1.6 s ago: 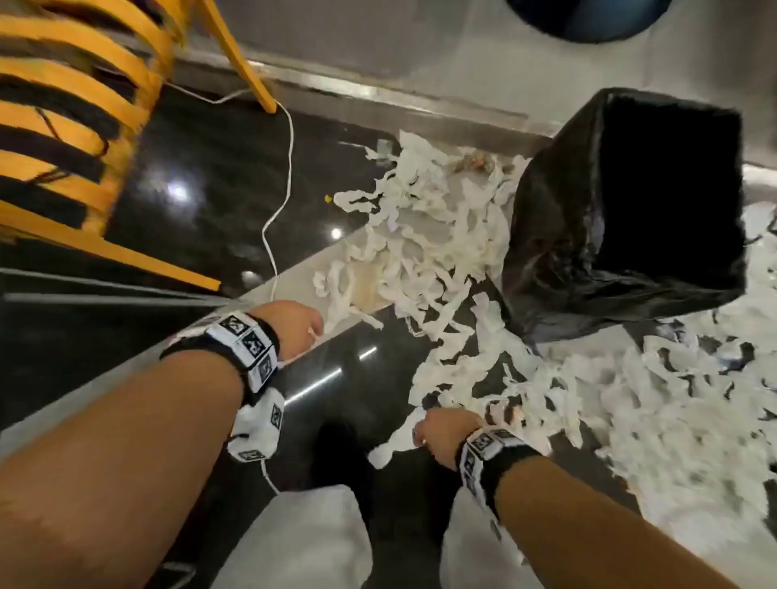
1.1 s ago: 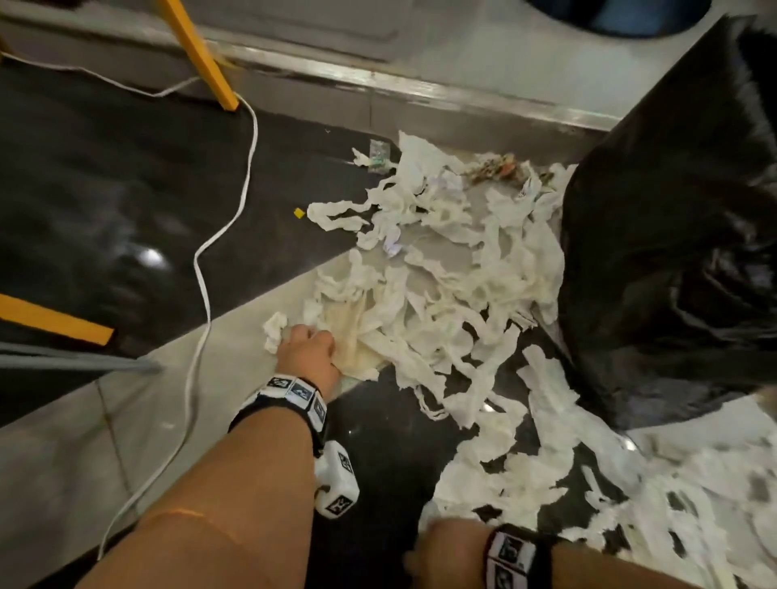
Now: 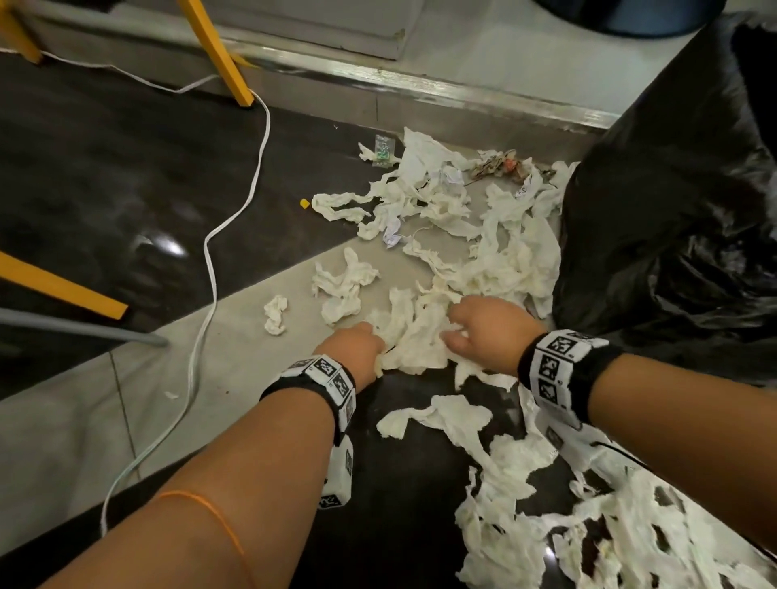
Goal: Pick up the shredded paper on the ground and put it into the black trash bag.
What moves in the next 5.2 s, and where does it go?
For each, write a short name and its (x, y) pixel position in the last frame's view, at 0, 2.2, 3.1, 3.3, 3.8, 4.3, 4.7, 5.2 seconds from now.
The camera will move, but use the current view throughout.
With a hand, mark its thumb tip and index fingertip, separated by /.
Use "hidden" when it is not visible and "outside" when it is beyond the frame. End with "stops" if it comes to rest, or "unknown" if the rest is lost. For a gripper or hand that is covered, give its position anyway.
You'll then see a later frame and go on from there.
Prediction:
bunch of white paper strips: (425, 328) outside hidden hidden hidden hidden hidden hidden
beige stained paper scrap: (379, 340) (440, 58) (551, 130) (359, 186) hidden hidden hidden hidden
crumpled white paper wad: (344, 285) (344, 285) (344, 285) (344, 285) (350, 283) (305, 273) (277, 329) (321, 341)
bunch of long white paper strips: (447, 419) (447, 419) (447, 419) (447, 419) (432, 417) (410, 288) (394, 363) (420, 341)
left hand: (367, 373)/(373, 357) (485, 74)/(458, 72) (581, 148)/(577, 127) (339, 231)/(366, 209) (327, 332)/(353, 301) (310, 273)/(293, 283) (266, 330)/(272, 334) (308, 342)/(315, 332)
right hand: (442, 335)/(455, 331) outside outside (478, 248)/(452, 250) (432, 450)/(435, 426) (411, 290)/(426, 297) (418, 338)/(404, 330) (424, 328)/(429, 322)

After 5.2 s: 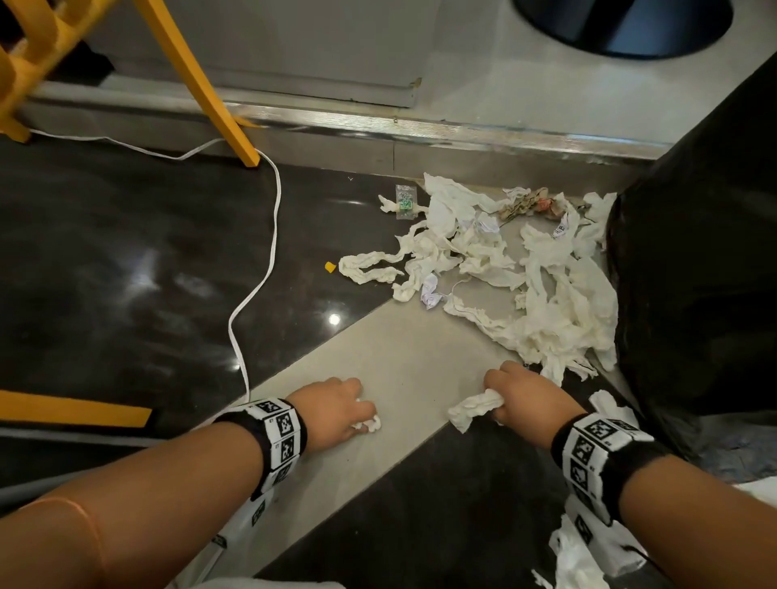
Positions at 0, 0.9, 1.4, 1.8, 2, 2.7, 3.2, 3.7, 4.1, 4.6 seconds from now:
crumpled white paper wad: (369, 424) (416, 278) (422, 287) (430, 317) (429, 317) (444, 332) (406, 320) (381, 263) (364, 251) (359, 253)
bunch of long white paper strips: (476, 409) (504, 395) (542, 399) (533, 335) (564, 288) (547, 342) (512, 367) (514, 404) (507, 402) (504, 413)
small clear plastic packet: (407, 202) (407, 202) (407, 202) (407, 202) (407, 202) (407, 202) (407, 202) (407, 202) (407, 202) (334, 219)
left hand: (358, 431)/(361, 414) (414, 284)/(397, 280) (428, 341)/(413, 326) (400, 343)/(401, 342) (408, 349)/(412, 337) (445, 377)/(424, 364) (392, 336)/(386, 312) (384, 283)/(364, 225) (370, 268)/(350, 253) (352, 262)/(331, 216)
right hand: (487, 403)/(489, 393) (505, 397)/(515, 396) (556, 373)/(528, 330) (551, 340)/(550, 332) (555, 289)/(570, 264) (537, 336)/(563, 348) (515, 363)/(508, 356) (505, 384)/(496, 387) (515, 401)/(516, 409) (498, 407)/(509, 415)

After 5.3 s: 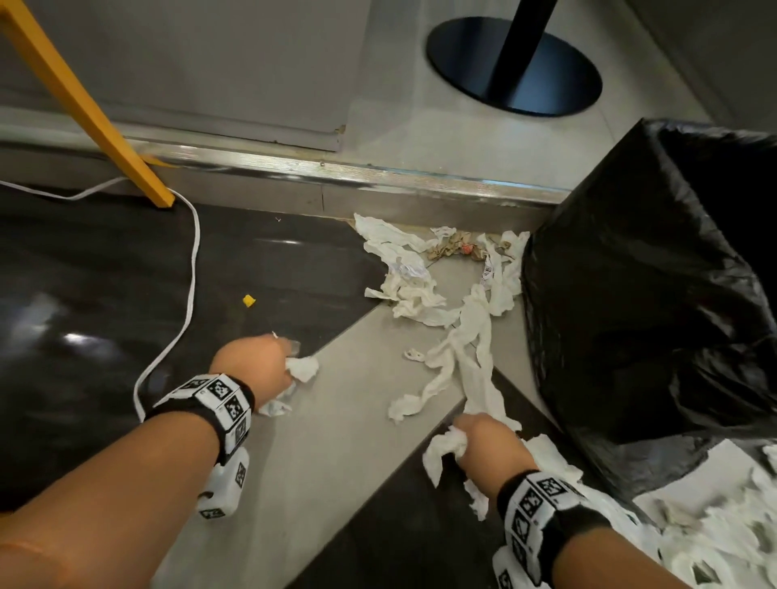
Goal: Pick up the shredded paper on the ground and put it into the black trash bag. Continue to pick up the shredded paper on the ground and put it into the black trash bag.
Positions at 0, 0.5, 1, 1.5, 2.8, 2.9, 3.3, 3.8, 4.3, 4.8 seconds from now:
crumpled white paper wad: (297, 370) (342, 307) (503, 220) outside hidden hidden hidden hidden hidden hidden
bunch of long white paper strips: (448, 449) outside outside hidden hidden hidden hidden hidden hidden hidden
white paper clump with purple print: (410, 285) (410, 285) (410, 285) (410, 285) (410, 285) (411, 289) (411, 325) (396, 336) (398, 351) (404, 337)
bunch of torn white paper: hidden (540, 471) (540, 471) (540, 471) (540, 471) (540, 471) (540, 471) (529, 548) (498, 479) (560, 587)
left hand: (285, 372)/(290, 358) (342, 307)/(342, 303) (499, 236)/(494, 237) outside (418, 388)/(455, 312) (419, 391)/(440, 322) (421, 358)/(425, 350) (389, 378)/(384, 377) (383, 396)/(386, 403) (407, 368)/(384, 378)
right hand: (459, 441)/(455, 444) outside outside outside (641, 342)/(636, 334) (640, 356)/(644, 351) (557, 374)/(539, 374) (548, 498)/(531, 483) (552, 559)/(533, 546) outside

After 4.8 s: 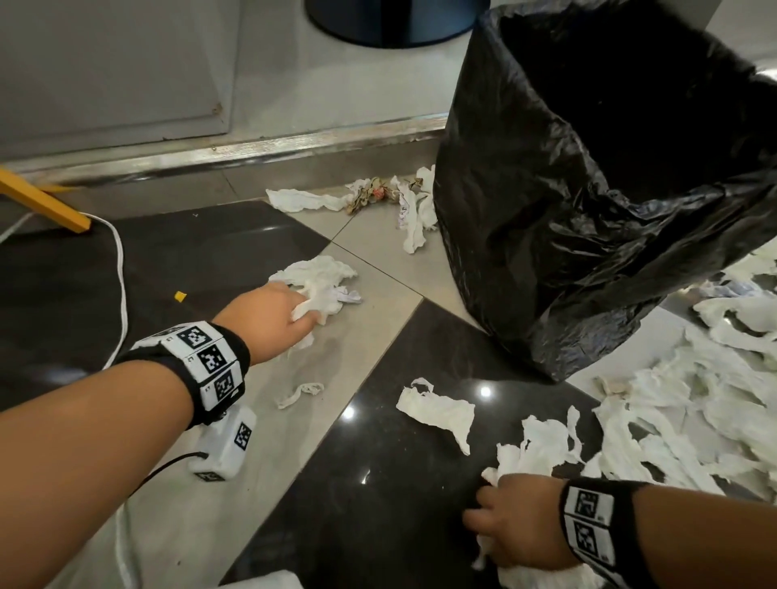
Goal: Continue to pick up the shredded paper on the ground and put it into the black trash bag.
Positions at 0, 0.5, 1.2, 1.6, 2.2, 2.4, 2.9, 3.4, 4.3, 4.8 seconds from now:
white paper clump with purple print: (318, 288) (319, 290) (342, 308) (304, 329) (413, 68) outside hidden hidden hidden hidden
bunch of torn white paper: (516, 474) (415, 372) (419, 321) (485, 264) (613, 152) (613, 152) (613, 152) hidden hidden hidden
brown and orange scrap with paper: (374, 192) (374, 192) (374, 192) (374, 192) (374, 192) (374, 192) (374, 192) (374, 192) (373, 197) (340, 224)
left hand: (314, 312)/(294, 327) (312, 330)/(305, 320) (318, 322)/(327, 306) (286, 334)/(280, 325) (421, 78)/(415, 50) outside (405, 206)/(408, 188) (290, 409)/(317, 396) unknown
right hand: (511, 558)/(504, 539) (409, 383)/(386, 337) (392, 318)/(394, 300) unknown

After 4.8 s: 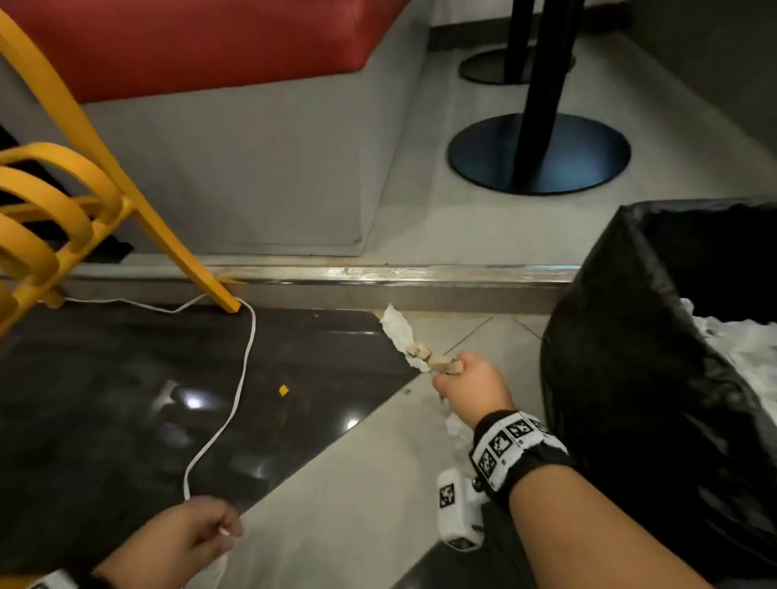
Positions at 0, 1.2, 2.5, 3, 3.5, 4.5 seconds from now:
brown and orange scrap with paper: (442, 363) (750, 372) stops
single white paper strip: (399, 333) (407, 339) outside hidden hidden hidden
left hand: (225, 558)/(231, 559) (383, 340)/(391, 332) outside outside outside outside
right hand: (440, 378)/(449, 382) outside outside outside outside outside

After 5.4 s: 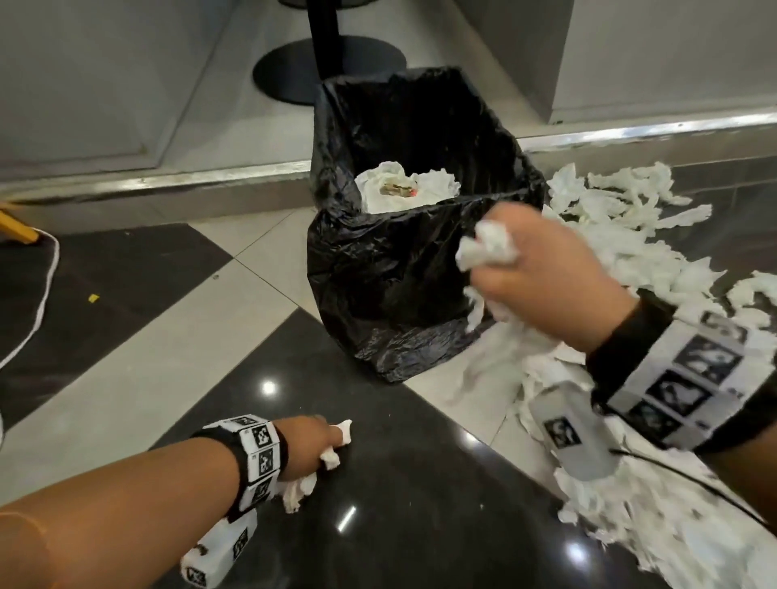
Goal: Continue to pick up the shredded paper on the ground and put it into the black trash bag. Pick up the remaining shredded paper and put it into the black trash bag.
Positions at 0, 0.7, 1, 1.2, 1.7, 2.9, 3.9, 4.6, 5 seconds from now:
bunch of white paper scraps: (318, 459) (269, 132) (422, 36) (447, 171) stops
handful of white paper shreds: (492, 273) (412, 187) (412, 187) hidden hidden hidden hidden hidden hidden
small bunch of white paper shreds: hidden (561, 411) (561, 411) (561, 411) (561, 411) (545, 471) (594, 495) (531, 455) (540, 470)
crumpled white tissue pieces: hidden hidden outside outside outside outside outside (668, 492) (689, 496)
left hand: (319, 458)/(334, 445) (268, 107)/(267, 103) (471, 64)/(417, 23) (453, 154)/(437, 106) (578, 369)/(552, 352) (590, 482)/(576, 476) (587, 519)/(639, 489) (555, 459)/(553, 445) (562, 483)/(566, 446)
right hand: (471, 269)/(483, 263) (489, 161)/(481, 148) (697, 274)/(680, 268) (720, 344)/(696, 335) (663, 389)/(636, 381) (725, 515)/(725, 522) outside/(724, 513) (696, 500)/(635, 456) (722, 504)/(685, 486)

